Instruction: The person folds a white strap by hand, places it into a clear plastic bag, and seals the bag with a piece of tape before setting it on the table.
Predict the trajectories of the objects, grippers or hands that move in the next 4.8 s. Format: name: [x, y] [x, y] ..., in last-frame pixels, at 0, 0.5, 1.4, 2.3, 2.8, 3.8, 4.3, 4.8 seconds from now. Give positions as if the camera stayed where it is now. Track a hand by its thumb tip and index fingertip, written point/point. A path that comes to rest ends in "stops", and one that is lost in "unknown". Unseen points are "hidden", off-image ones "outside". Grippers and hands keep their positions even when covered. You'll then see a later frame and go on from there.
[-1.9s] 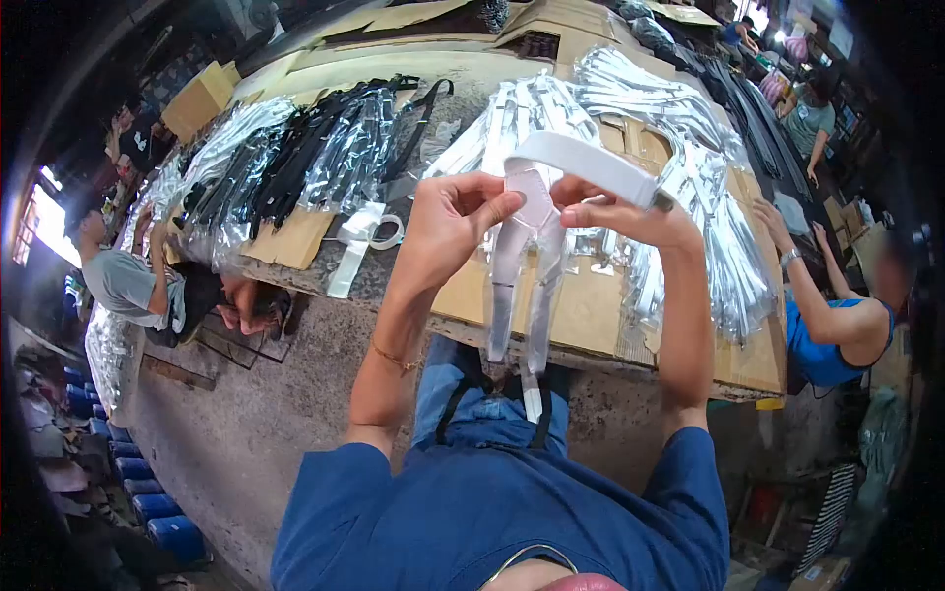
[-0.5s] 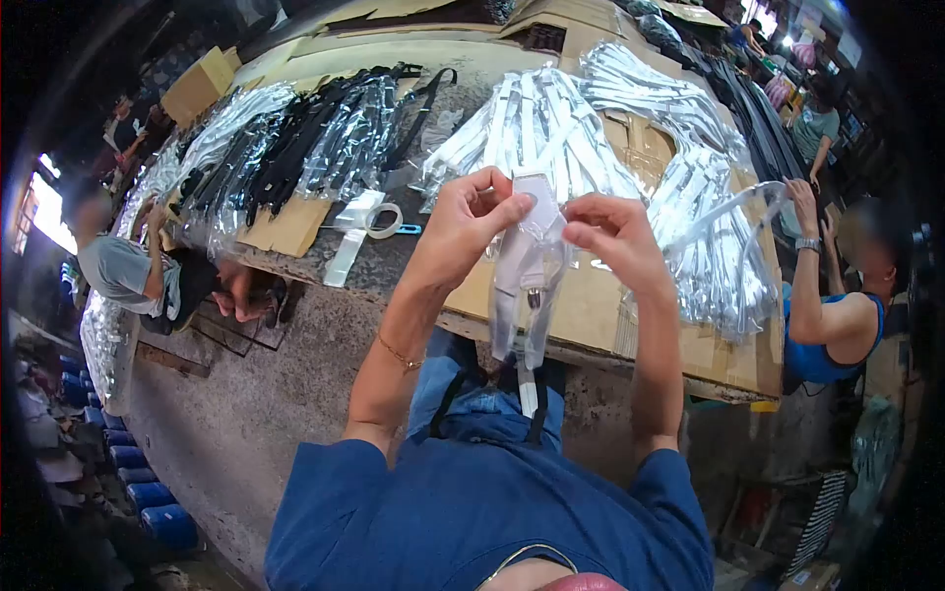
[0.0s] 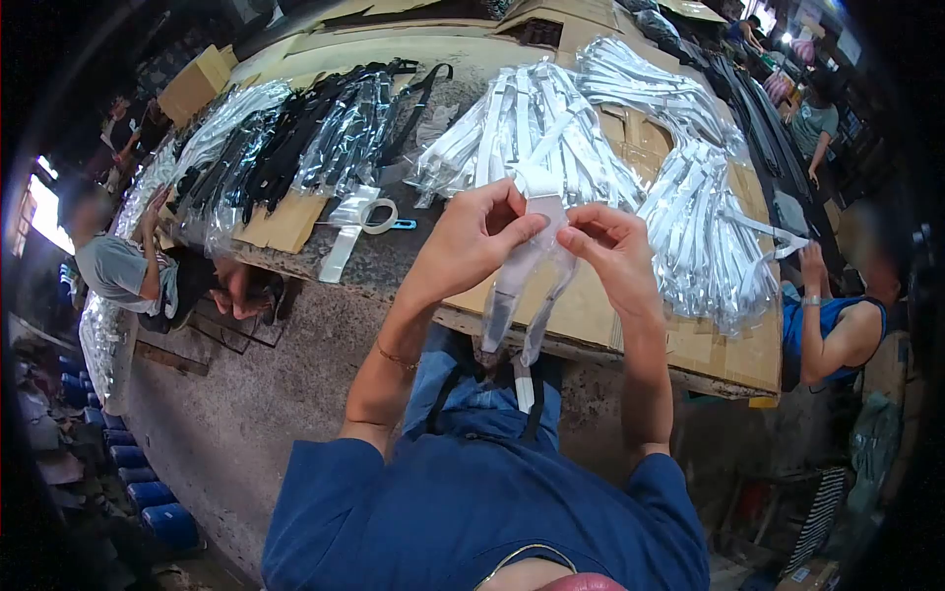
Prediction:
white Y-shaped strap in clear plastic sleeves: [540, 229] [563, 227] [599, 186] [588, 186] [588, 166] [556, 171] [561, 186] [546, 181]
left hand: [538, 224]/[521, 225] [543, 240]/[538, 226] [541, 335]/[550, 312] [473, 340]/[480, 322] [474, 291]/[473, 277] [564, 120]/[562, 120] [567, 144]/[603, 121] [543, 127]/[569, 119]
right hand: [561, 236]/[559, 224] [587, 211]/[588, 208] [656, 152]/[663, 147] [698, 121]/[700, 127] [675, 117]/[673, 107] [598, 124]/[604, 123] [591, 155]/[600, 150] [620, 182]/[616, 140]

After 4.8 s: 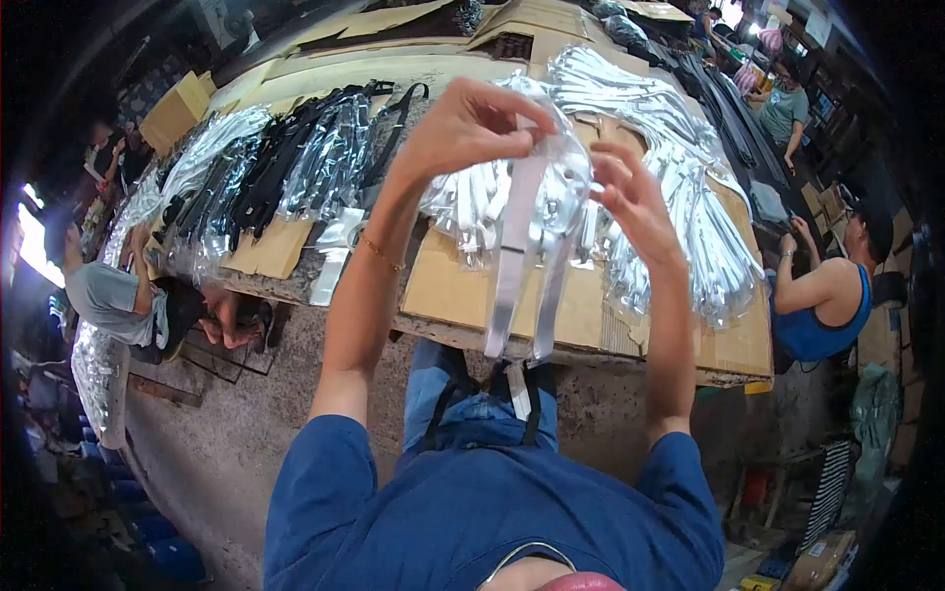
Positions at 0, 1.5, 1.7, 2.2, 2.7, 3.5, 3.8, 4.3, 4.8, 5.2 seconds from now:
white Y-shaped strap in clear plastic sleeves: [527, 192] [486, 209] [486, 205] [485, 202] [484, 216] [483, 232] [481, 233] [483, 237] [483, 240] [480, 251]
left hand: [522, 140]/[546, 132] [521, 317]/[517, 304] [516, 313]/[515, 310] [517, 318]/[515, 303] [485, 323]/[464, 305] [453, 357]/[451, 334] [468, 357]/[473, 330] [471, 363]/[471, 353] [469, 366]/[470, 357] [463, 381]/[466, 372]
right hand: [598, 187]/[591, 148] [542, 295]/[546, 287] [554, 292]/[556, 286] [579, 279]/[582, 274] [581, 299]/[601, 276] [477, 378]/[476, 373] [480, 375]/[476, 375] [487, 407]/[480, 406] [574, 288]/[582, 272] [492, 364]/[497, 358]

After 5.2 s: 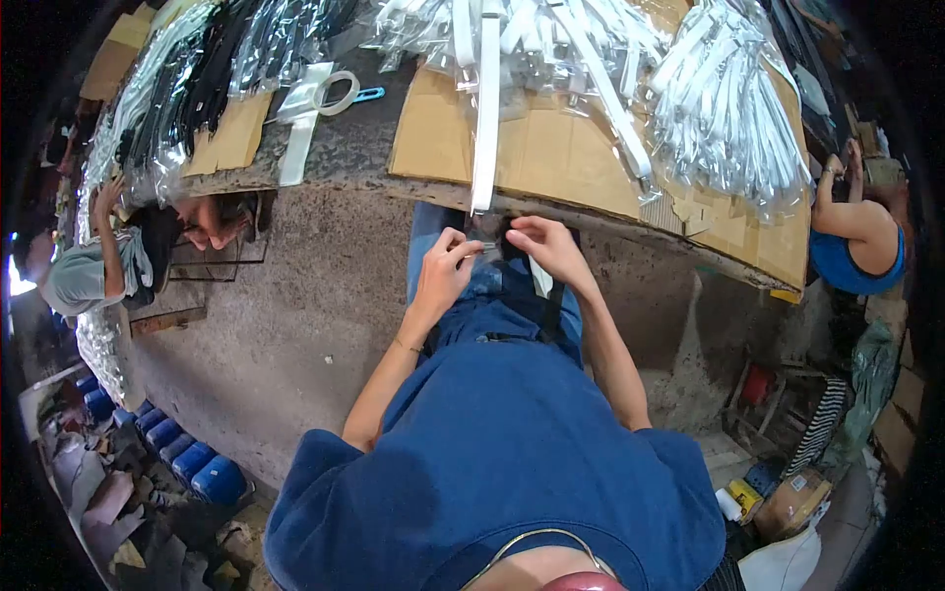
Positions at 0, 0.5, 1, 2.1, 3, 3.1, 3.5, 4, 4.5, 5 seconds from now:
white Y-shaped strap in clear plastic sleeves: [489, 92] [480, 116] [480, 126] [479, 147] [478, 159] [478, 160] [477, 159] [479, 157] [479, 156] [477, 136]
left hand: [474, 257]/[478, 246] [463, 250]/[463, 243] [461, 258]/[452, 242] [499, 276]/[498, 277] [510, 283]/[508, 278] [510, 283]/[509, 282] [505, 278]/[504, 282] [499, 275]/[502, 278] [501, 279]/[504, 283] [490, 312]/[489, 312]
right hand: [510, 236]/[516, 225] [474, 303]/[469, 300] [485, 315]/[478, 302] [507, 303]/[507, 306] [510, 297]/[508, 304] [509, 298]/[508, 305] [508, 301]/[508, 306] [502, 307]/[500, 303] [511, 296]/[517, 285] [468, 219]/[475, 224]

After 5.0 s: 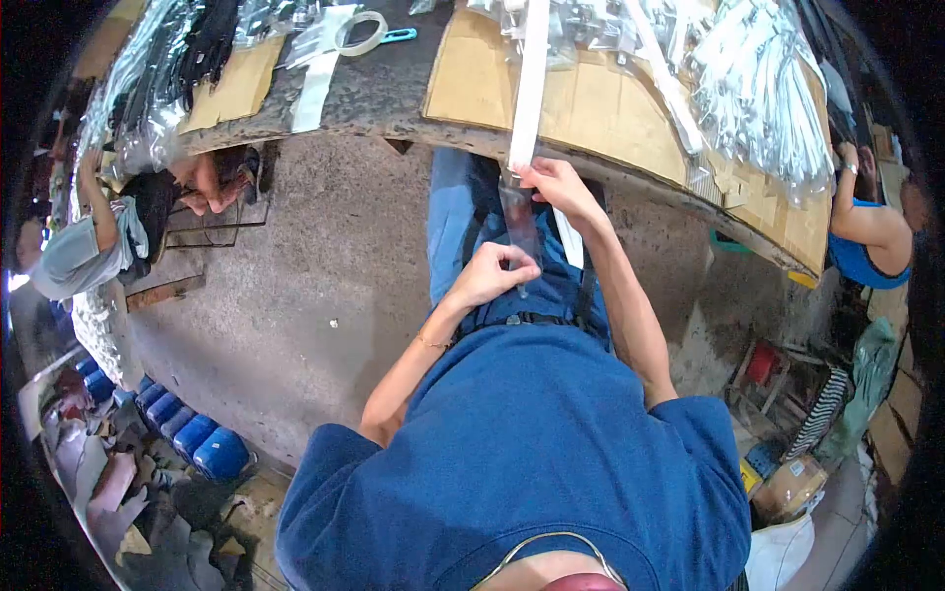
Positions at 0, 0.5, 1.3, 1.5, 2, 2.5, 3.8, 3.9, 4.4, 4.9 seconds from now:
white Y-shaped strap in clear plastic sleeves: [530, 81] [535, 60] [546, 29] [548, 30] [540, 34] [533, 44] [532, 39] [532, 41] [534, 39] [530, 47]
left hand: [534, 272]/[532, 272] [512, 243]/[509, 237] [510, 255]/[514, 183] [449, 182]/[439, 170] [526, 185]/[524, 182] [517, 203]/[523, 210] [510, 214]/[514, 203] [513, 209]/[518, 199] [518, 209]/[509, 189] [485, 173]/[501, 166]
right hand: [514, 170]/[518, 177] [534, 149]/[523, 163] [552, 128]/[536, 134] [546, 132]/[532, 138] [546, 128]/[523, 135] [509, 119]/[497, 117] [519, 98]/[503, 100] [522, 97]/[505, 100] [523, 139]/[511, 149] [515, 160]/[510, 157]

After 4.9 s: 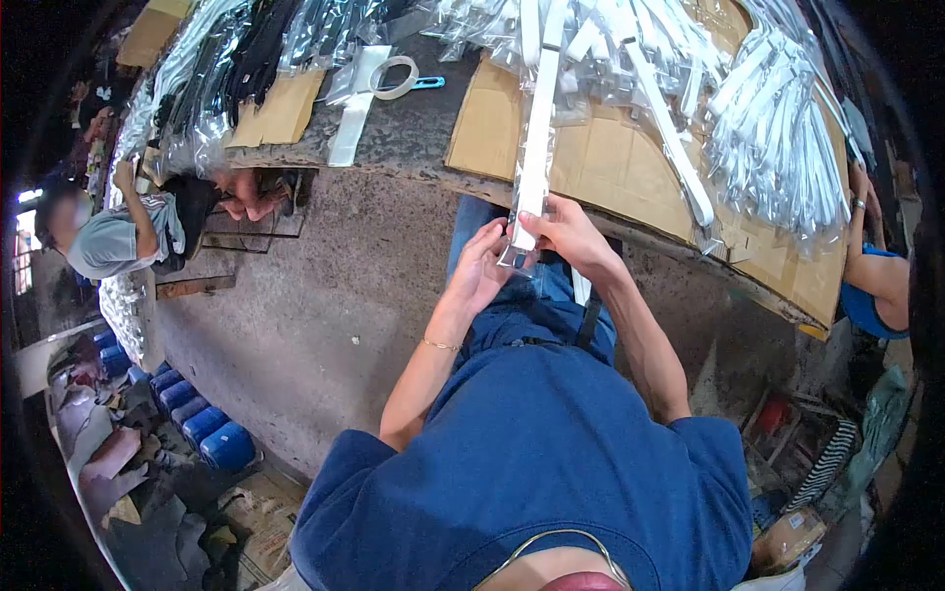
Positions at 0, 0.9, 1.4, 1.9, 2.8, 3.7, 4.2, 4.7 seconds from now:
white Y-shaped strap in clear plastic sleeves: [542, 106] [541, 118] [542, 118] [541, 118] [535, 118] [531, 102] [534, 70] [544, 41]
left hand: [495, 225]/[511, 218] [512, 223]/[516, 217] [513, 220]/[521, 209] [515, 226]/[520, 210] [520, 248]/[526, 231] [521, 255]/[530, 245] [510, 231]/[513, 231] [453, 195]/[435, 173]
right hand: [521, 216]/[518, 211] [518, 242]/[537, 204] [516, 245]/[542, 204] [543, 198]/[527, 209] [526, 177]/[517, 181] [518, 171]/[512, 174] [513, 162]/[515, 163] [666, 179]/[673, 168]

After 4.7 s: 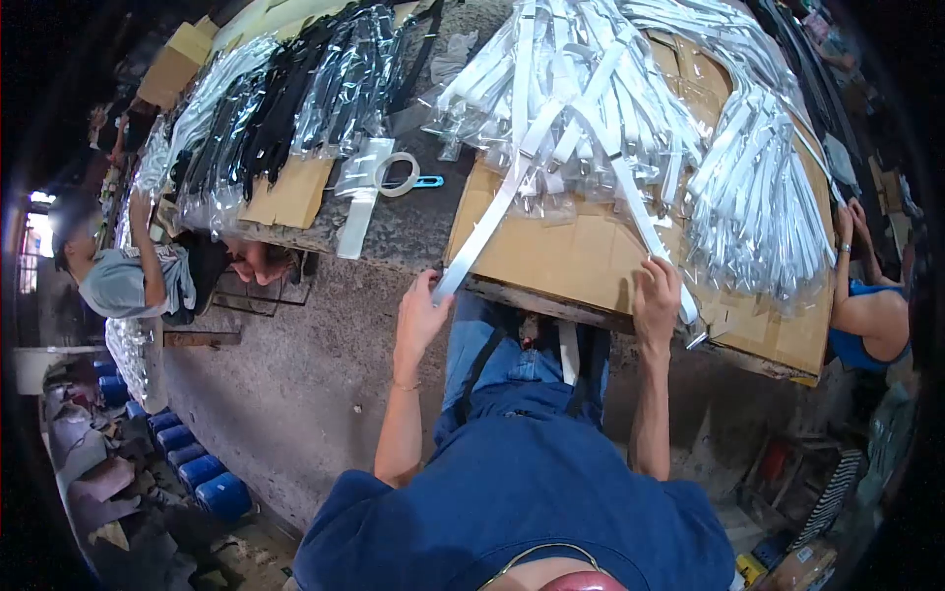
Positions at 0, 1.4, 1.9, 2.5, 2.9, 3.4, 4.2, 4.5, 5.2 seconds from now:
white Y-shaped strap in clear plastic sleeves: [532, 148] [575, 154] [582, 171] [594, 186] [624, 249] [619, 294] [563, 131] [513, 161] hidden
left hand: [450, 295]/[434, 273] [566, 159]/[560, 139] [571, 174]/[565, 154] [581, 201]/[573, 163] [603, 271]/[597, 254] [618, 311]/[616, 287] [534, 32]/outside outside unknown
right hand: [642, 274]/[649, 263] [587, 165]/[585, 160] [586, 174]/[583, 161] [596, 192]/[592, 172] [629, 253]/[628, 220] [631, 313]/[640, 273] [532, 277]/[539, 254] [535, 325]/[530, 312] unknown

